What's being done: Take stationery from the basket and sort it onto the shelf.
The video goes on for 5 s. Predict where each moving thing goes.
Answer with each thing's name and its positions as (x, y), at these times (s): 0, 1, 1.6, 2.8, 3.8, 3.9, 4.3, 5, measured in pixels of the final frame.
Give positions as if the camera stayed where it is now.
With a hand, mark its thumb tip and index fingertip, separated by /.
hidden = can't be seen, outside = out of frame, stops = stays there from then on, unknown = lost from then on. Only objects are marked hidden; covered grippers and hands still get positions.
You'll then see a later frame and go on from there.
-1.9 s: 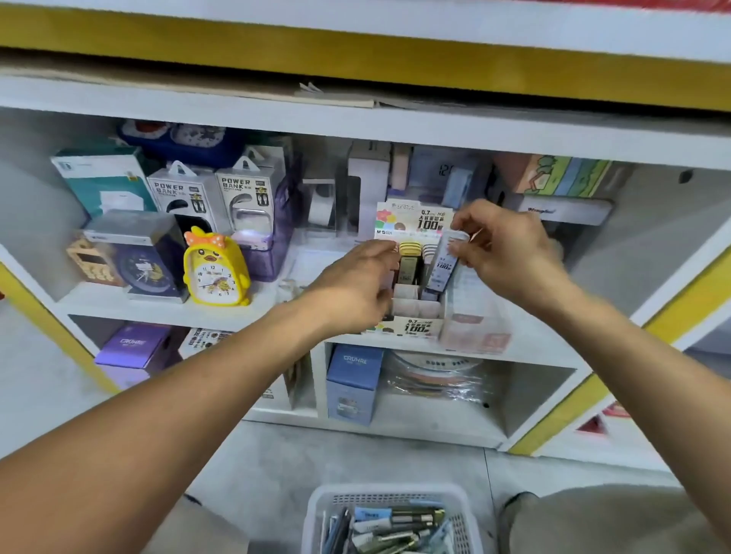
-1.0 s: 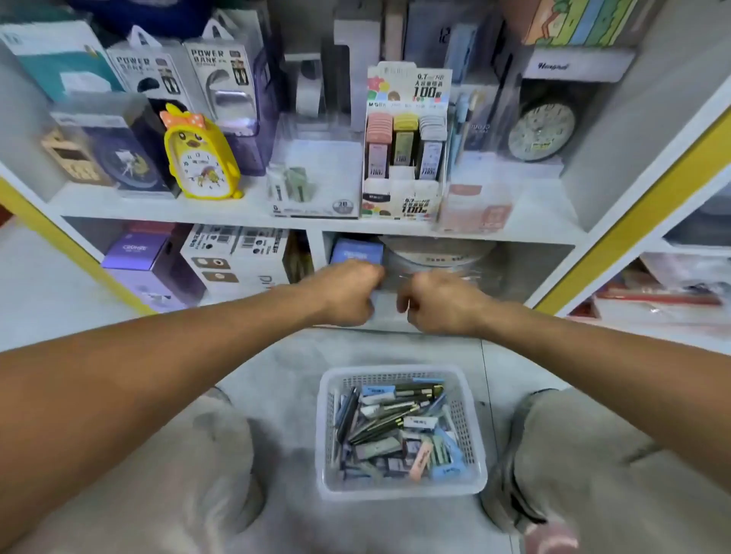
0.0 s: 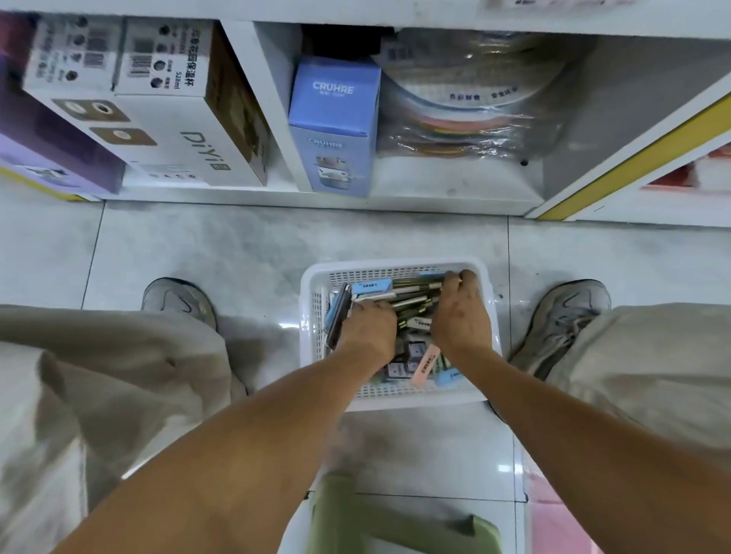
left hand: (385, 340)/(377, 312) (381, 339)/(384, 319) (383, 337)/(384, 325) unknown
right hand: (442, 313)/(445, 283) (439, 309)/(424, 299) (446, 285)/(437, 278) unknown

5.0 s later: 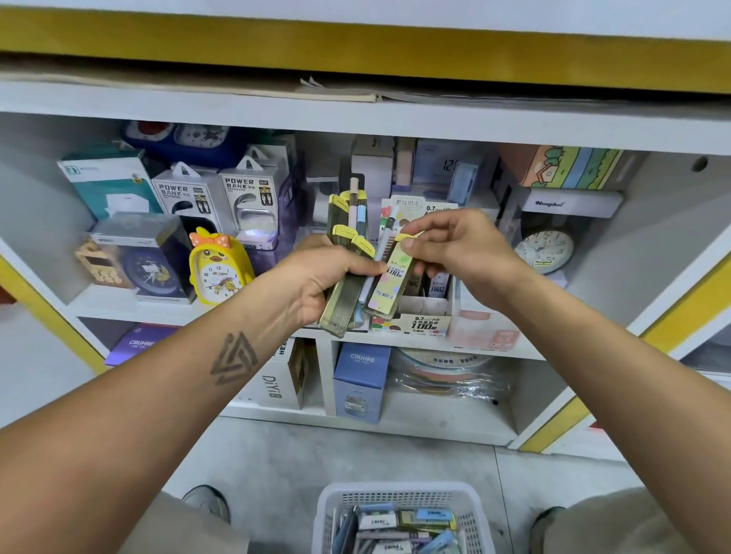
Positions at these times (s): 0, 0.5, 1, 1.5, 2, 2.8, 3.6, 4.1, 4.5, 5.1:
bunch of yellow lead cases and pencils: (345, 278) (341, 278) (365, 288) (401, 290) (419, 288) (433, 287) (361, 264) (369, 275) (398, 282) (415, 284)
yellow-capped pencil lead case: (392, 276) (418, 269) hidden hidden hidden hidden (417, 275) hidden hidden hidden
grey-blue mechanical pencil: (376, 258) (369, 265) (404, 265) (508, 237) (493, 254) (487, 246) hidden hidden hidden hidden
yellow-capped pencil lead case: hidden hidden hidden hidden hidden (468, 248) (438, 266) (416, 275) hidden hidden
light blue mechanical pencil: (361, 257) (354, 261) (380, 276) (422, 251) (450, 257) (466, 252) (384, 257) (392, 271) (430, 274) (503, 252)
pale pink mechanical pencil: (352, 217) (346, 223) (377, 228) hidden hidden hidden (377, 221) (393, 232) (432, 241) (443, 247)
left hand: (384, 281)/(381, 265) (377, 282)/(373, 278) (404, 287)/(403, 283) (438, 291)/(438, 286) (455, 290)/(455, 287) (469, 291)/(469, 283) (390, 255)/(396, 247) (403, 272)/(407, 268) (437, 271)/(440, 270) (450, 274)/(453, 268)
right hand: (405, 246)/(405, 240) (429, 248)/(418, 237) (425, 229)/(422, 222) (527, 212)/(535, 202) (512, 229)/(514, 228) (507, 224)/(494, 215) (460, 245)/(453, 237) (431, 254)/(423, 253) (456, 233)/(455, 228) (509, 226)/(515, 220)

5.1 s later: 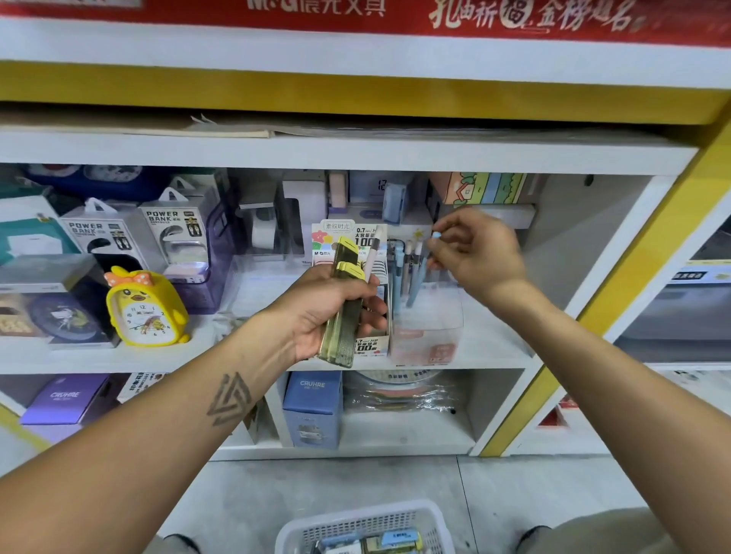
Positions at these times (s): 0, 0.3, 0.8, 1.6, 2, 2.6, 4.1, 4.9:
bunch of yellow lead cases and pencils: (344, 308) (342, 311) (347, 318) (346, 317) (352, 318) (339, 302) (314, 298) hidden
light blue mechanical pencil: (421, 272) (403, 284) (403, 279) (403, 279) hidden hidden hidden hidden
pale pink mechanical pencil: (368, 270) (369, 271) (383, 275) (415, 271) (410, 274) hidden hidden hidden
yellow-capped pencil lead case: hidden hidden hidden hidden (353, 325) (347, 315) hidden (344, 302)
yellow-capped pencil lead case: hidden hidden hidden hidden hidden hidden (323, 311) (350, 303)
yellow-capped pencil lead case: hidden hidden hidden hidden hidden (334, 274) (315, 281) (288, 281)
left hand: (376, 296)/(380, 290) (375, 301)/(378, 293) (385, 308)/(391, 301) (380, 300)/(383, 301) (379, 300)/(383, 305) (361, 269)/(370, 288) (338, 280)/(348, 300) (303, 272)/(310, 285)
right hand: (432, 245)/(435, 238) (411, 262)/(414, 258) (414, 263)/(403, 258) (432, 244)/(435, 244) (426, 255)/(419, 254) (368, 279)/(365, 269) (347, 275)/(342, 258) (363, 292)/(358, 272)

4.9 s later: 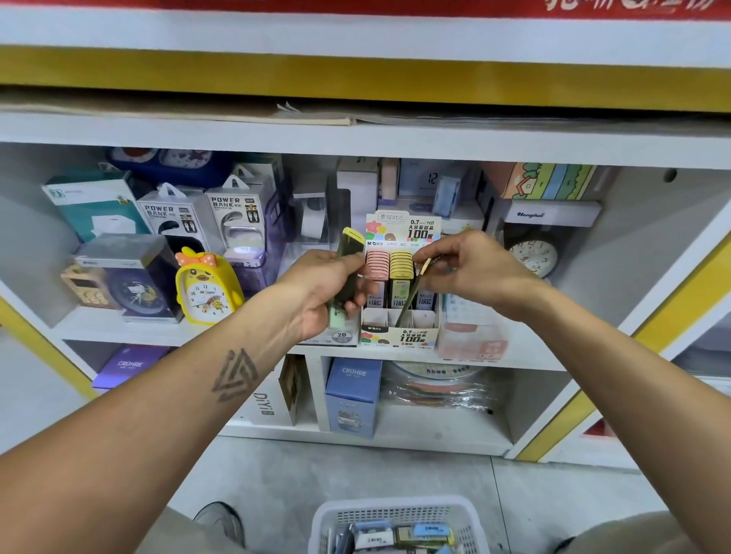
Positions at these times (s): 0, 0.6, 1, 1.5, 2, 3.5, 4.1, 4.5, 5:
yellow-capped pencil lead case: (346, 268) (367, 278) (385, 281) (383, 273) (408, 286) hidden (403, 295) stops
small pale green lead box: (337, 316) (354, 316) (355, 321) (340, 318) (345, 305) (303, 293) (299, 315) (303, 321) (303, 321)
left hand: (361, 260)/(367, 273) (376, 281)/(378, 279) (388, 287)/(404, 290) (364, 284)/(369, 282) (348, 272)/(375, 281) (256, 329)/(286, 285) (256, 336)/(287, 290) (271, 329)/(288, 311) (369, 538)/(368, 540)
right hand: (418, 283)/(414, 263) (410, 281)/(404, 279) (419, 265)/(403, 247) (417, 269)/(410, 253) (418, 255)/(413, 245) (316, 279)/(314, 274) (315, 298)/(298, 293) (335, 334)/(350, 336) outside

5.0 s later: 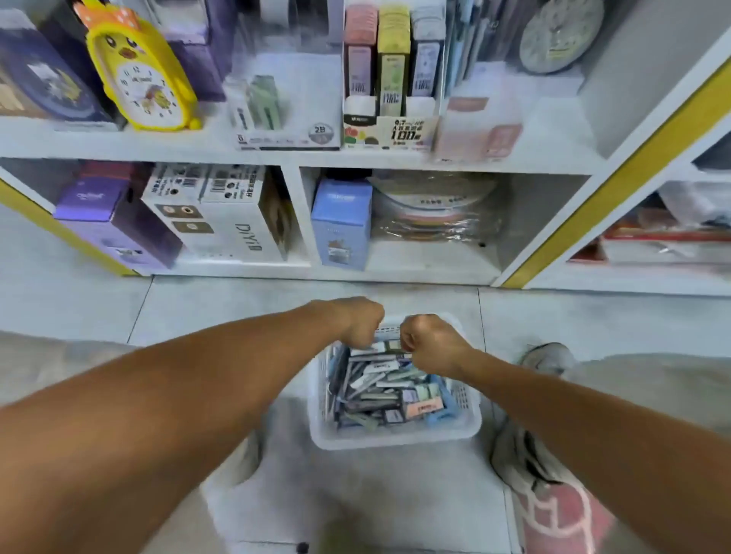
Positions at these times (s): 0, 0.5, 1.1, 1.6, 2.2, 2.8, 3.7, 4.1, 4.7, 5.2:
bunch of pastel pencils and lead cases: hidden hidden hidden (391, 375) (381, 367) (374, 385) (381, 381) (379, 379) (377, 383) (371, 324)
white-capped pencil lead case: hidden hidden hidden hidden (414, 347) (422, 379) (411, 377) (410, 381) (411, 383) (456, 318)
purple mechanical pencil: hidden hidden hidden hidden (392, 363) (377, 325) (370, 327) (373, 325) (377, 327) (392, 253)
left hand: (361, 336)/(359, 336) (375, 420)/(385, 380) (387, 407)/(385, 377) (389, 402)/(386, 354) (379, 384)/(376, 370) (393, 366)/(383, 362) (405, 365)/(393, 360) (401, 375)/(393, 360) (400, 376)/(390, 363) (402, 325)/(402, 311)
right hand: (422, 350)/(414, 354) (433, 418)/(412, 376) (417, 403)/(413, 381) (408, 392)/(401, 348) (410, 370)/(409, 345) (395, 373)/(398, 363) (398, 375)/(397, 366) (393, 379)/(396, 367) (400, 379)/(398, 371) (433, 299)/(424, 305)

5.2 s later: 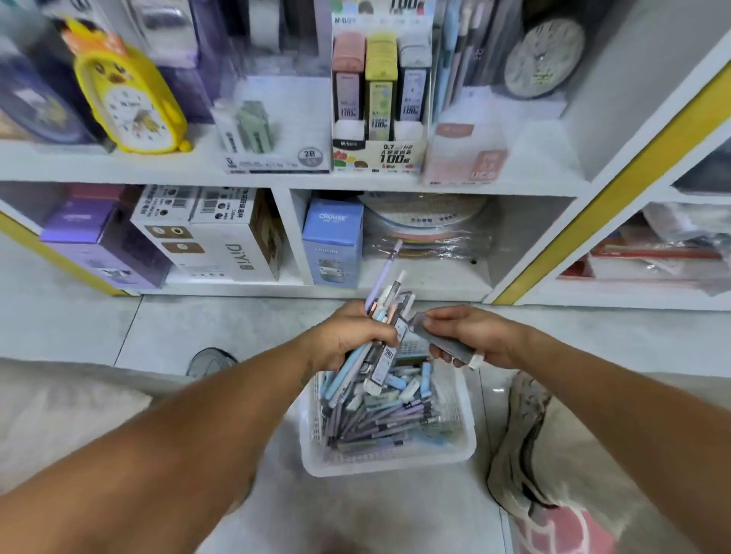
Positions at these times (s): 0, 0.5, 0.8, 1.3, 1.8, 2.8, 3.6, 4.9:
bunch of pastel pencils and lead cases: (363, 348) (324, 235) (297, 156) (308, 141) (300, 148) (350, 170) (369, 127) (342, 106)
white-capped pencil lead case: (447, 342) (485, 191) (426, 91) (437, 61) (413, 79) (416, 67) hidden hidden
purple mechanical pencil: (383, 278) (330, 130) outside outside (295, 13) (407, 26) (512, 31) hidden
white-capped pencil lead case: (386, 359) (359, 245) (337, 143) (347, 128) (339, 139) (395, 173) (415, 111) (396, 30)
left hand: (394, 349)/(394, 335) (366, 226)/(368, 207) (344, 124)/(344, 110) (354, 110)/(356, 94) (349, 118)/(347, 104) (410, 156)/(418, 148) (427, 98)/(436, 85) (394, 39)/(391, 43)
right hand: (424, 322)/(416, 328) (480, 193)/(431, 172) (439, 111)/(445, 74) (456, 34)/outside (428, 43)/(419, 25) outside outside (416, 47)/(398, 9)

